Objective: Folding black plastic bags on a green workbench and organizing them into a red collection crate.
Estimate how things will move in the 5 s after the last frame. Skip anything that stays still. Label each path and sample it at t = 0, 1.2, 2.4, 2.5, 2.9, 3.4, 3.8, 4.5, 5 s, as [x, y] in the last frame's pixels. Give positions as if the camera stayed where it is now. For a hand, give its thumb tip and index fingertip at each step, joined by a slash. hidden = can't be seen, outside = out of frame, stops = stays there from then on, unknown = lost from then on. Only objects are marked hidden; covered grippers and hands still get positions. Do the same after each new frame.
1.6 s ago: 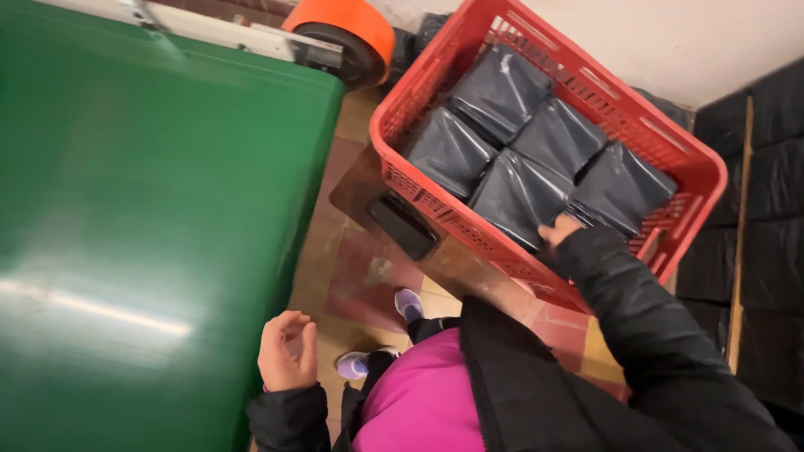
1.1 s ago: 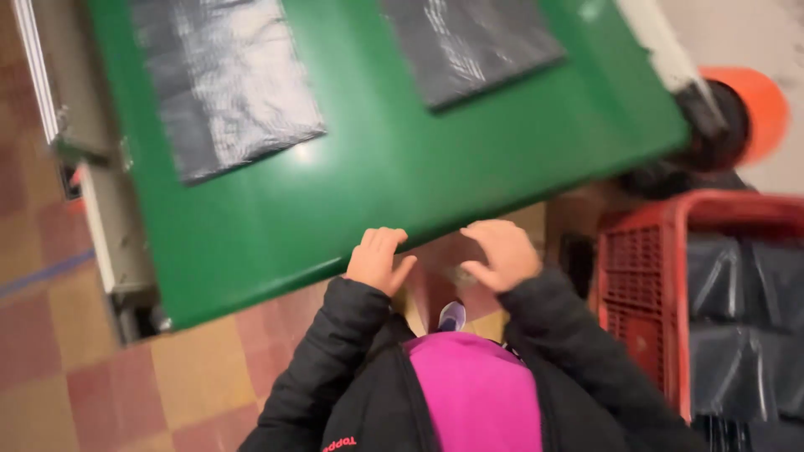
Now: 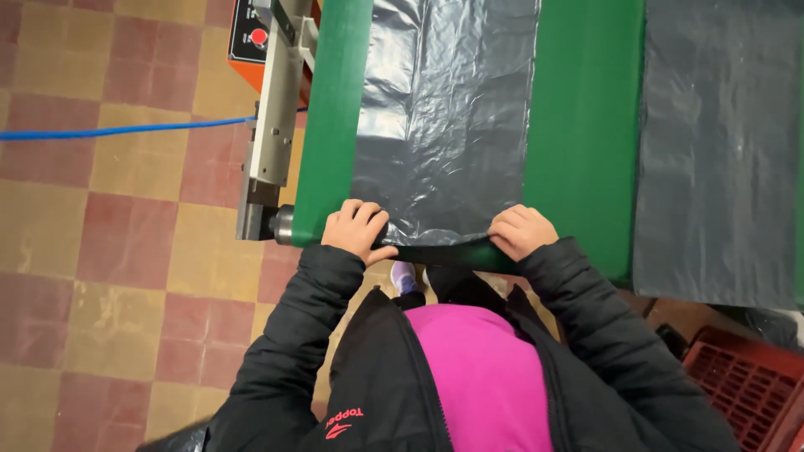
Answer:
black plastic bag: [446, 123] [440, 109] [448, 139] [458, 152] [469, 164] [477, 139] stops
black plastic bag: [719, 151] [719, 151] [719, 151] [719, 151] [719, 151] [719, 151] [752, 121] [707, 86] [719, 73]
left hand: [390, 246]/[386, 215] [372, 28]/[358, 23] [392, 183]/[391, 181] [415, 202]/[412, 196] [444, 126]/[430, 136] [554, 197]/[575, 164] [648, 239]/[669, 228] [633, 32]/[625, 26] [659, 23]/[646, 3]
right hand: [494, 238]/[493, 230] [485, 39]/[495, 19] [445, 191]/[433, 158] [430, 208]/[421, 176] [489, 180]/[482, 175] [546, 262]/[534, 257] [638, 273]/[637, 263] [746, 74]/[753, 62] [703, 55]/[710, 36]

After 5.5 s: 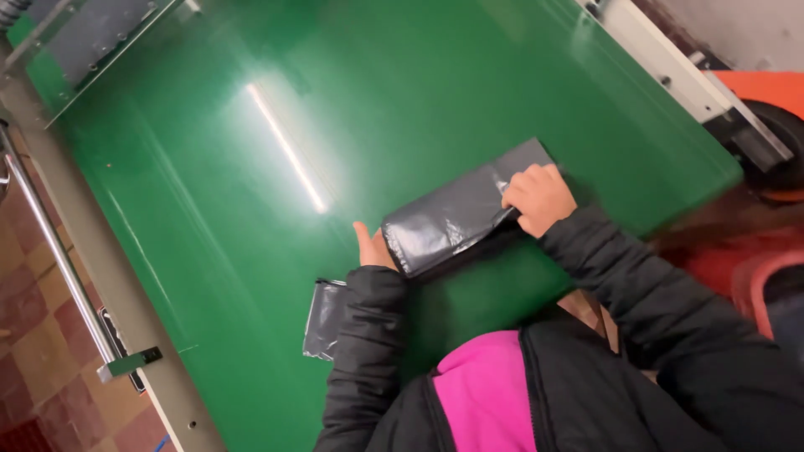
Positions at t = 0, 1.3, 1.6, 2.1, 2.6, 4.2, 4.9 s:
black plastic bag: [465, 211] [522, 240] [509, 289] [359, 337] [406, 400] hidden hidden
black plastic bag: hidden hidden hidden hidden hidden [252, 397] [245, 421]
left hand: [357, 224]/[400, 214] [484, 224]/[463, 220] [471, 304]/[458, 293] [338, 320]/[319, 319] [378, 376]/[368, 364] outside [353, 445]/[339, 443]
right hand: [516, 205]/[507, 201] [542, 242]/[531, 233] [538, 268]/[543, 237] [391, 323]/[391, 296] [413, 387]/[406, 344] outside [404, 442]/[377, 419]

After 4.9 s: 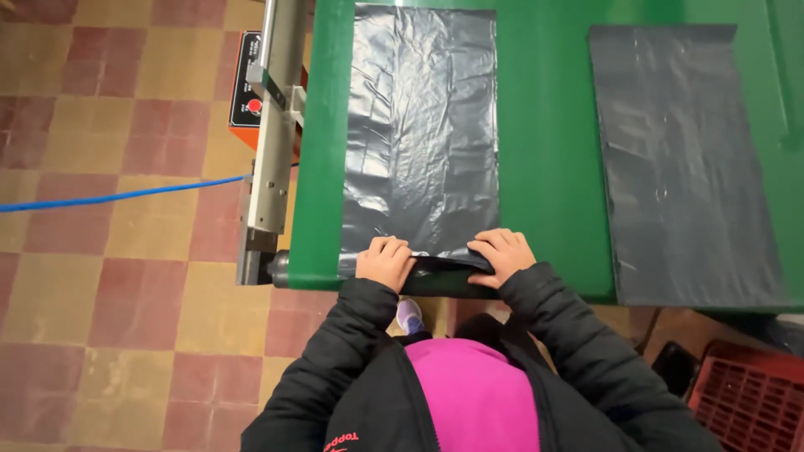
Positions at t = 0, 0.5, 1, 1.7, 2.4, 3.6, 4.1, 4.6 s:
black plastic bag: [422, 141] [412, 146] [437, 147] [438, 137] [434, 147] [462, 174] [454, 174] [454, 174]
black plastic bag: [685, 166] [685, 166] [685, 166] [685, 166] [685, 166] [685, 166] [645, 161] [635, 165]
left hand: [414, 263]/[409, 252] [372, 271]/[367, 258] [370, 277]/[371, 267] [382, 93]/[371, 88] [343, 130]/[377, 132] [435, 161]/[420, 164] [596, 274]/[630, 250] [668, 212]/[671, 205]
right hand: [473, 280]/[471, 244] [474, 253]/[468, 240] [516, 283]/[512, 272] [482, 91]/[489, 66] [484, 176]/[476, 168] [482, 200]/[472, 199] [594, 301]/[583, 289] [756, 261]/[763, 242]

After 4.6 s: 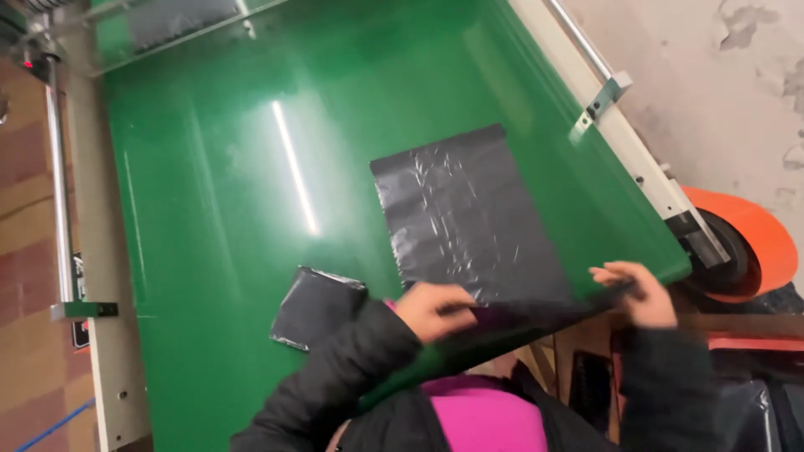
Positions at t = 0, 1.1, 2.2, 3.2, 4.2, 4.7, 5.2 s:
black plastic bag: [471, 232] [424, 212] [485, 260] [304, 299] [443, 422] outside outside
left hand: [467, 317]/[472, 305] [367, 193]/[384, 199] [448, 242]/[451, 260] [260, 294]/[249, 294] [420, 402]/[413, 384] [458, 429]/[442, 421] [446, 415]/[425, 412]
right hand: [617, 286]/[615, 265] [447, 155]/[442, 143] [480, 311]/[469, 299] [340, 306]/[344, 279] [462, 414]/[464, 383] outside outside

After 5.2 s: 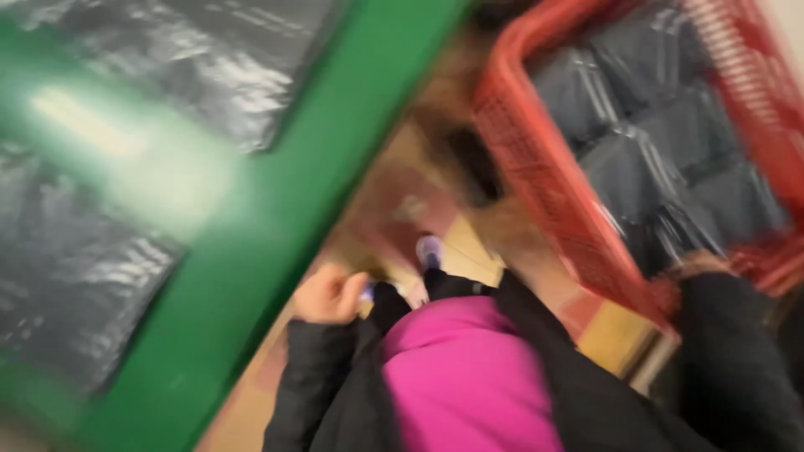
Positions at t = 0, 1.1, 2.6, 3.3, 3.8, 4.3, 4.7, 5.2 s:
black plastic bag: [73, 270] [119, 316] [170, 263] [211, 245] [235, 238] [218, 253] stops
black plastic bag: [207, 56] [207, 56] [207, 56] [207, 56] [207, 56] [244, 49] outside outside
left hand: [365, 274]/[345, 285] [170, 429]/[163, 422] [45, 346]/[89, 297] [194, 333]/[196, 324] [154, 269]/[147, 283] [338, 176]/[335, 157] [289, 121]/[290, 115] [149, 30]/[145, 36]
right hand: [730, 287]/[722, 275] [292, 274]/[287, 273] [179, 259]/[163, 264] [223, 325]/[191, 329] [254, 248]/[252, 257] [403, 187]/[389, 176] [430, 48]/[425, 26] outside

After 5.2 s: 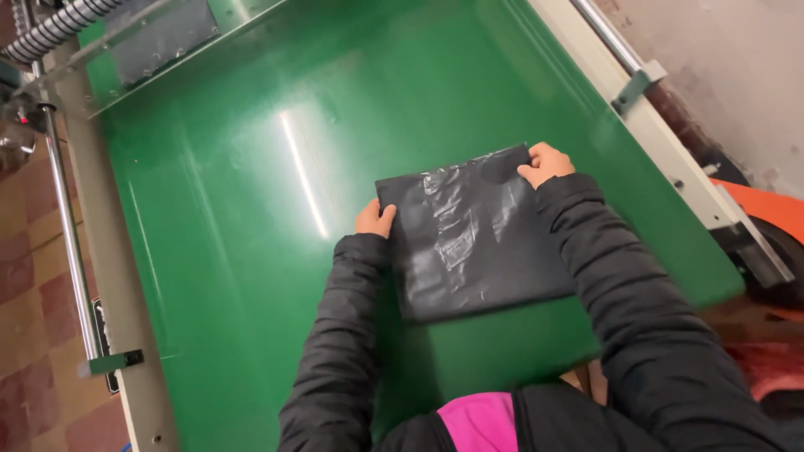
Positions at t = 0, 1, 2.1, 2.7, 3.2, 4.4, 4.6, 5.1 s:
black plastic bag: [475, 235] [475, 268] [514, 306] [352, 431] [356, 387] outside outside outside
left hand: [393, 205]/[387, 203] [393, 257]/[406, 250] [481, 282]/[464, 276] [333, 413]/[321, 403] [347, 359]/[322, 349] outside outside outside
right hand: [519, 168]/[528, 154] [538, 285]/[528, 279] [538, 312]/[530, 295] [419, 385]/[419, 351] [397, 362]/[408, 337] outside outside outside

